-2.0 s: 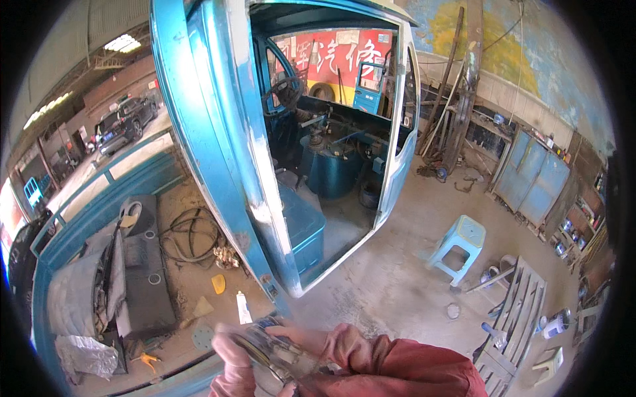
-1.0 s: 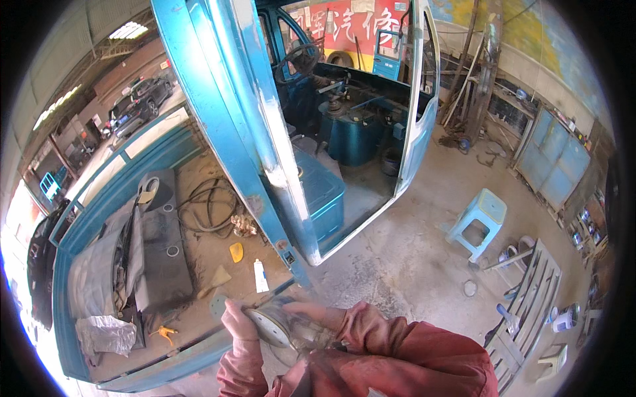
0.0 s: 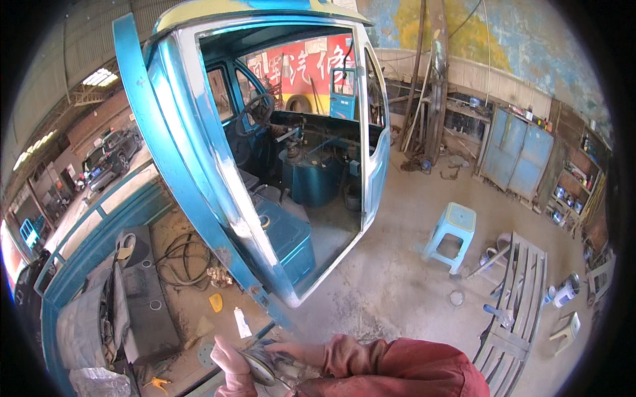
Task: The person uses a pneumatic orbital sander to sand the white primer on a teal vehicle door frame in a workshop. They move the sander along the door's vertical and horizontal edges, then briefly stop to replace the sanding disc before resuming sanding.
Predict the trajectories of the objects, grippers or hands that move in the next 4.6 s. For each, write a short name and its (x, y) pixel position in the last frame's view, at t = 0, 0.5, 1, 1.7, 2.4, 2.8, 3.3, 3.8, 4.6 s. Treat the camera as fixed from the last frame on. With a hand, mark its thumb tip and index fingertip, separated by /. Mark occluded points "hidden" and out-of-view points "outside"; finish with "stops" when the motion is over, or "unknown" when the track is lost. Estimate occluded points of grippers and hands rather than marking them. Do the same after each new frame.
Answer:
blue pneumatic orbital sander with yellow pad: (268, 362) (272, 363) (276, 360) (280, 353) (281, 350) (283, 362) (261, 369) (211, 351) (210, 342)
black air hose with metal coupler: hidden hidden hidden hidden hidden (261, 396) (261, 396) (261, 396) outside
left hand: (215, 336)/(232, 348) (248, 344)/(251, 353) (227, 338)/(240, 348) (240, 336)/(247, 341) (237, 336)/(251, 338) (255, 348)/(250, 343) (229, 360)/(236, 363) outside outside
right hand: (262, 348)/(255, 352) (263, 347)/(255, 352) (272, 344)/(264, 350) (282, 335)/(272, 339) (289, 332)/(276, 336) (285, 340)/(275, 347) (262, 360)/(262, 357) (219, 356)/(203, 339) (205, 339)/(204, 340)

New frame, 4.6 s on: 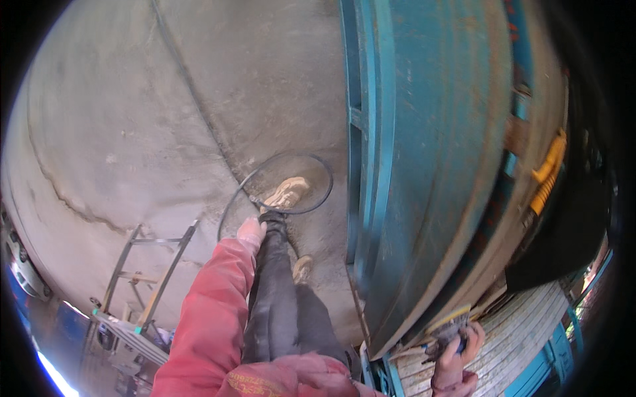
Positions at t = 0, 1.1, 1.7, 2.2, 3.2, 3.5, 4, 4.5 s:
blue pneumatic orbital sander with yellow pad: (450, 333) (449, 321) (346, 392) (311, 393) outside outside outside outside
black air hose with metal coupler: (273, 159) (212, 218) (259, 298) (293, 343) (312, 390) (313, 387) (328, 388) (330, 392)
left hand: (266, 223)/(257, 217) (195, 164)/(178, 142) (305, 318)/(304, 303) (347, 391)/(353, 380) outside outside outside outside
right hand: (458, 340)/(461, 333) (440, 319)/(475, 316) (348, 396)/(364, 385) (305, 396)/(311, 392) outside outside outside outside

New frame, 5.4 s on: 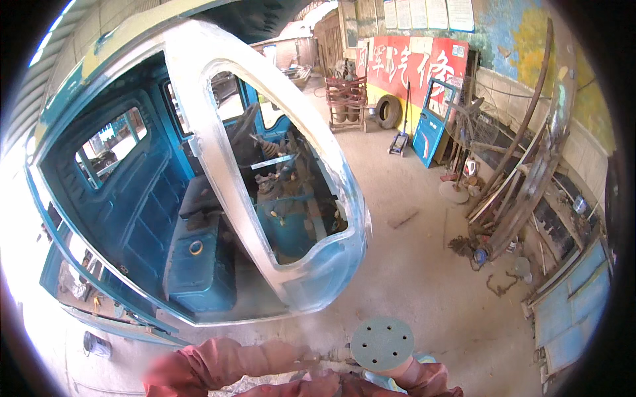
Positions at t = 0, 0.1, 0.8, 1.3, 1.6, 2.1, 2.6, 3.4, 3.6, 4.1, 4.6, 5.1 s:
blue pneumatic orbital sander with yellow pad: (382, 349) (381, 349) (382, 343) (392, 353) (382, 346) (363, 320) (370, 283) (461, 226) (503, 201) (559, 167) (363, 204) (342, 217)
black air hose with metal coupler: (310, 361) (312, 362) (316, 364) (306, 375) (304, 367) (325, 343) (337, 332) (362, 344) (400, 345) (422, 341) (340, 316) (332, 295)
left hand: (312, 368)/(311, 354) (311, 372)/(311, 358) (307, 377)/(315, 362) (302, 384)/(299, 379) (305, 380)/(304, 365) (337, 348)/(329, 336) (352, 332)/(353, 322) (351, 320)/(342, 302) (351, 320)/(340, 301) (370, 287)/(356, 259) (334, 248)/(298, 199) (338, 298)/(350, 298)
right hand: (360, 357)/(358, 337) (360, 360)/(359, 339) (366, 366)/(368, 335) (362, 361)/(363, 329) (358, 356)/(359, 322) (360, 327)/(362, 312) (385, 327)/(381, 294) (422, 291)/(423, 264) (476, 249)/(489, 224) (543, 213)/(547, 201) (354, 258)/(367, 237) (327, 273)/(320, 274)

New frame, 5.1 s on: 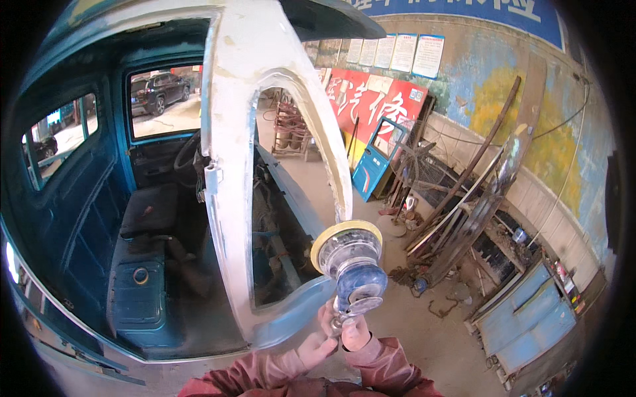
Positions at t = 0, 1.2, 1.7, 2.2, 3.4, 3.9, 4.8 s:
blue pneumatic orbital sander with yellow pad: (354, 268) (300, 208) (297, 186) (296, 170) (296, 173) (292, 194) (299, 184)
black air hose with metal coupler: (334, 339) (253, 355) (265, 354) (265, 347) stops
left hand: (333, 340)/(339, 337) (290, 292)/(298, 285) (298, 287)/(306, 274) (295, 276)/(303, 263) (284, 278)/(292, 268) (281, 293)/(287, 271) (283, 281)/(289, 266)
right hand: (348, 324)/(329, 323) (281, 226)/(346, 205) (282, 207)/(346, 175) (279, 190)/(340, 159) (278, 192)/(339, 161) (272, 223)/(333, 191) (279, 205)/(335, 180)

